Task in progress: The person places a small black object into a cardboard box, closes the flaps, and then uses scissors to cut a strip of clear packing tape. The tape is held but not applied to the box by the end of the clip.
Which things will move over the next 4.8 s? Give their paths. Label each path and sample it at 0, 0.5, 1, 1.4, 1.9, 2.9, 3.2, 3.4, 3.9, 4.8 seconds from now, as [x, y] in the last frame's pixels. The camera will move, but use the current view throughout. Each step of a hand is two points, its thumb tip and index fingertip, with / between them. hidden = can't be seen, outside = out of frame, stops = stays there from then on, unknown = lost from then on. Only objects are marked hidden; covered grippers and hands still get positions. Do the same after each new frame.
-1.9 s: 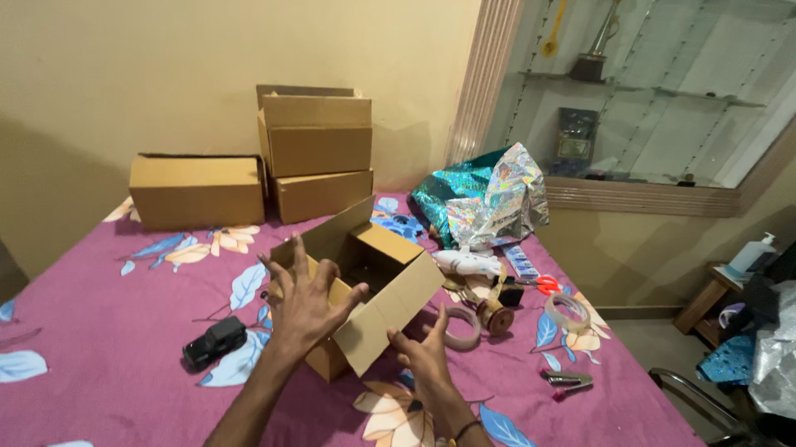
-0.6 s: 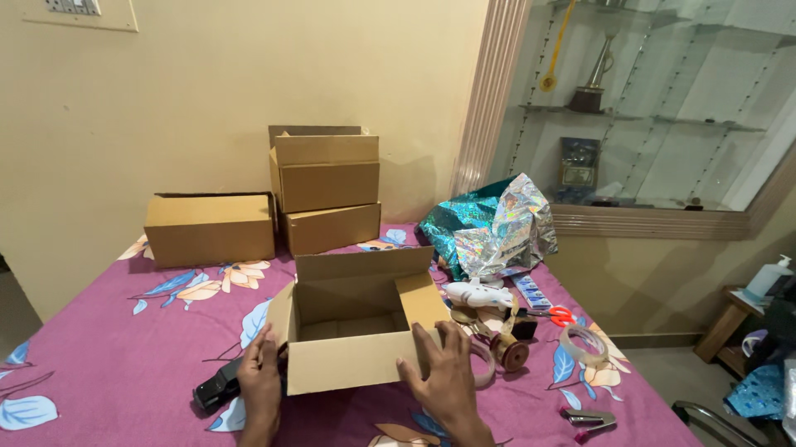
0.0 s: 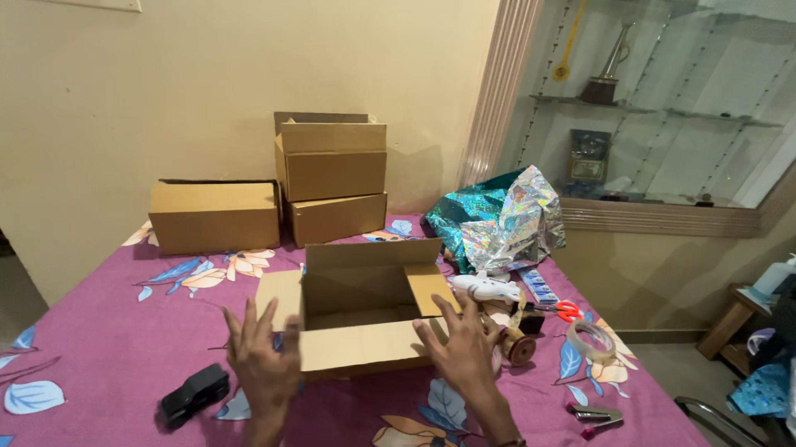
open cardboard box: [363, 313] [362, 311] [380, 319] [379, 318] [360, 307] [329, 283] [328, 283] [327, 283] [327, 282] [323, 300]
silver and teal foil wrapping paper: [500, 221] [500, 221] [500, 221] [500, 221] [500, 221] [500, 221] [500, 221] [495, 215] [496, 225] [480, 261]
left hand: [297, 319]/[275, 302] [359, 333]/[338, 311] [353, 341]/[332, 336] [346, 343]/[329, 338] [344, 340]/[309, 327] [362, 331]/[347, 296] [360, 345]/[348, 297] [353, 345]/[348, 296] [345, 338]/[346, 299] [284, 344]/[304, 309]
right hand: [416, 322]/[436, 295] [389, 326]/[414, 309] [463, 296]/[464, 275] [488, 312]/[487, 305] [484, 318]/[487, 303] [450, 289]/[458, 270] [454, 273]/[467, 277] [458, 274]/[471, 268] [467, 254]/[468, 245] [457, 360]/[462, 349]

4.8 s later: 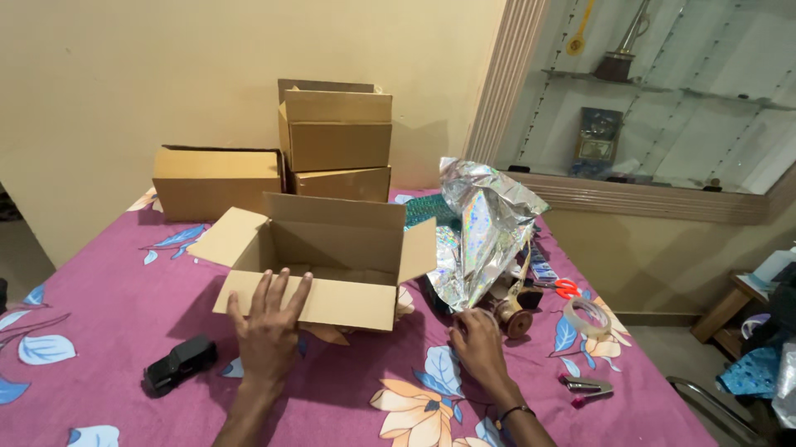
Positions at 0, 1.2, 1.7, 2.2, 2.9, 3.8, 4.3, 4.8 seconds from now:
open cardboard box: [323, 267] [317, 281] [319, 285] [306, 276] [319, 294] [320, 295] [322, 301] [333, 303]
black toy car: [180, 365] [180, 365] [180, 365] [180, 365] [180, 365] [173, 366] [254, 351] [310, 313]
left hand: [285, 309]/[305, 276] [300, 336]/[273, 293] [279, 274]/[195, 287] [254, 305]/[182, 305] [246, 318]/[196, 317] [196, 374]/[164, 347] [272, 366]/[254, 328] [328, 325]/[312, 291]
right hand: [453, 329]/[457, 319] [399, 307]/[394, 282] [388, 303]/[408, 276] [398, 313]/[404, 273] [405, 316]/[427, 288] [373, 355]/[377, 335] [381, 358]/[383, 326] [365, 386]/[375, 325]

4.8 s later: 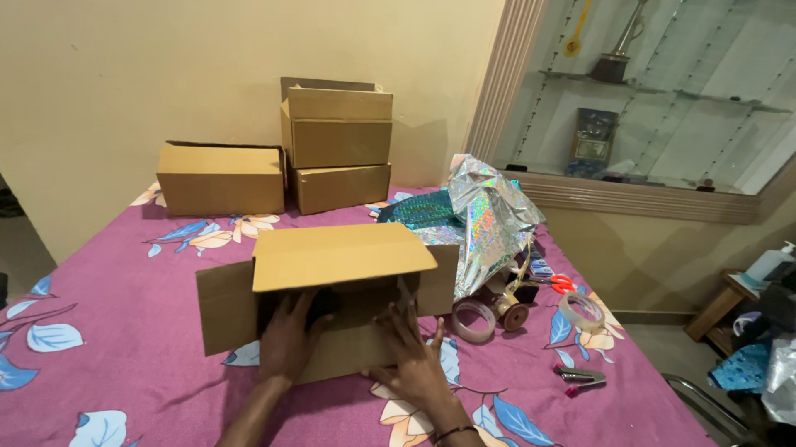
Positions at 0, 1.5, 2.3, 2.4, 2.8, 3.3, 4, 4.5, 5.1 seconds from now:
black toy car: [313, 305] hidden [337, 323] [341, 321] [352, 319] [319, 268] [344, 260] [348, 247] [345, 264]
left hand: [332, 316]/[315, 284] [304, 337]/[315, 315] [318, 342]/[333, 312] [325, 342]/[335, 311] [333, 327]/[350, 302] [329, 285]/[306, 246] [332, 278]/[349, 246] [350, 269]/[343, 233] [335, 287]/[333, 259]
right hand: [366, 377]/[377, 318] [385, 341]/[403, 304] [391, 325]/[434, 294] [395, 324]/[433, 296] [401, 316]/[426, 297] [396, 316]/[427, 290] [390, 320]/[414, 288] [399, 329]/[410, 291] [398, 318]/[418, 286]

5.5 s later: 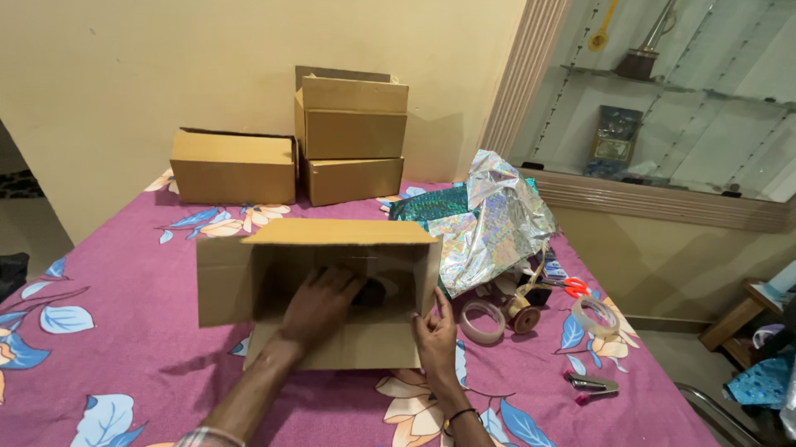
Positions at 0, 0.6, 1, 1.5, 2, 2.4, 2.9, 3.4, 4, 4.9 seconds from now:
open cardboard box: [340, 291] [338, 290] [341, 290] [340, 282] [345, 283] [347, 279] [342, 281] [338, 284] [335, 289] [337, 273]
black toy car: [361, 292] [343, 285] [346, 286] [352, 286] [339, 291] stops
left hand: [344, 304]/[362, 279] [323, 283]/[336, 261] [339, 301]/[327, 282] [352, 284]/[341, 264] [309, 243]/[312, 200] [318, 261]/[330, 244] [334, 262]/[321, 252] [331, 261]/[325, 218] [330, 269]/[325, 227] [233, 278]/[230, 261]
right hand: [413, 315]/[437, 288] [412, 315]/[430, 291] [416, 313]/[432, 289] [418, 311]/[439, 286] [421, 313]/[457, 295] [435, 306]/[447, 298] [438, 308]/[446, 305] [414, 318]/[431, 291] [407, 303]/[421, 291] [441, 301]/[428, 291]

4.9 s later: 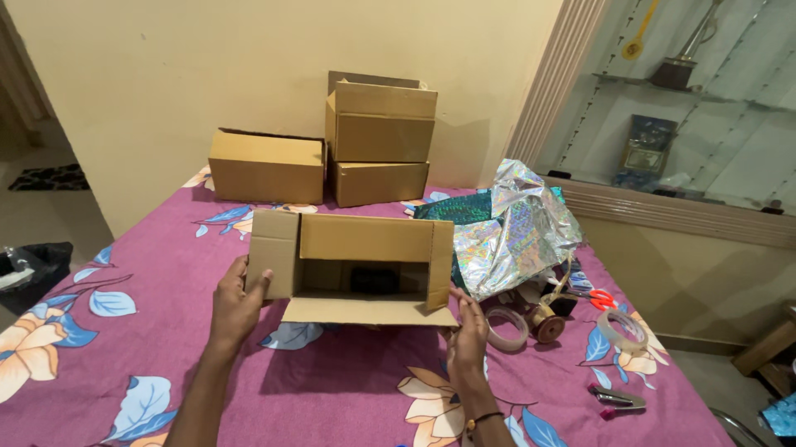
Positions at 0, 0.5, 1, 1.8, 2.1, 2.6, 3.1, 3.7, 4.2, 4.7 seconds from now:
left hand: [270, 269]/[267, 254] [264, 266]/[240, 226] [275, 281]/[278, 260] [321, 275]/[279, 246] [322, 264]/[303, 221] [341, 269]/[360, 238] [355, 272]/[358, 245] [287, 261]/[250, 233] [294, 253]/[289, 244] [317, 258]/[268, 230]
right hand: [466, 305]/[453, 295] [446, 290]/[462, 277] [476, 283]/[467, 286] [477, 305]/[467, 297] [474, 306]/[464, 299] [469, 308]/[477, 287] [426, 300]/[423, 284] [422, 284]/[441, 273] stops

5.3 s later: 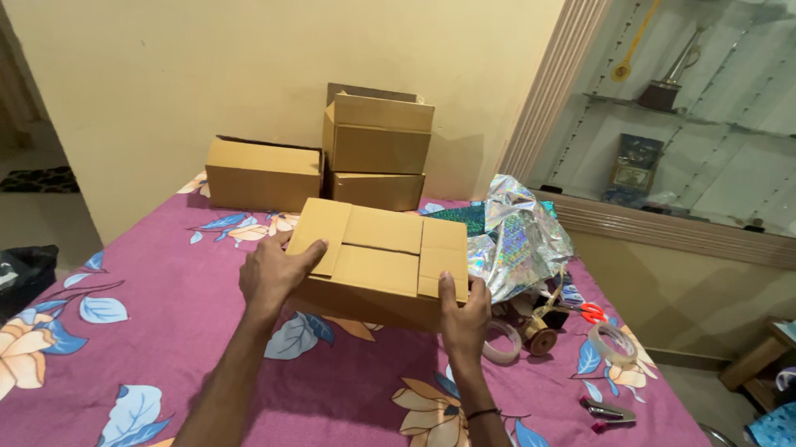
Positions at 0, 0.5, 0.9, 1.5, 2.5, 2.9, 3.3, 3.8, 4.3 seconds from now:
open cardboard box: [378, 263] [380, 283] [380, 296] [385, 296] [369, 280] stops
clear tape roll: [613, 344] [613, 344] [613, 344] [613, 344] [613, 344] [613, 344] [631, 346] [618, 340] [548, 339]
left hand: [323, 245]/[300, 235] [328, 273]/[307, 260] [327, 266]/[308, 256] [363, 283]/[357, 270] [386, 334]/[401, 295] [395, 338]/[402, 309] [430, 366]/[435, 348] [488, 362]/[499, 334] [477, 361]/[487, 346]
right hand: [445, 275]/[461, 279] [438, 305]/[453, 298] [444, 305]/[453, 299] [441, 341]/[479, 312] [455, 361]/[455, 355] [526, 353]/[527, 347] [609, 361]/[624, 338] [612, 360]/[611, 350] [563, 380]/[560, 361]

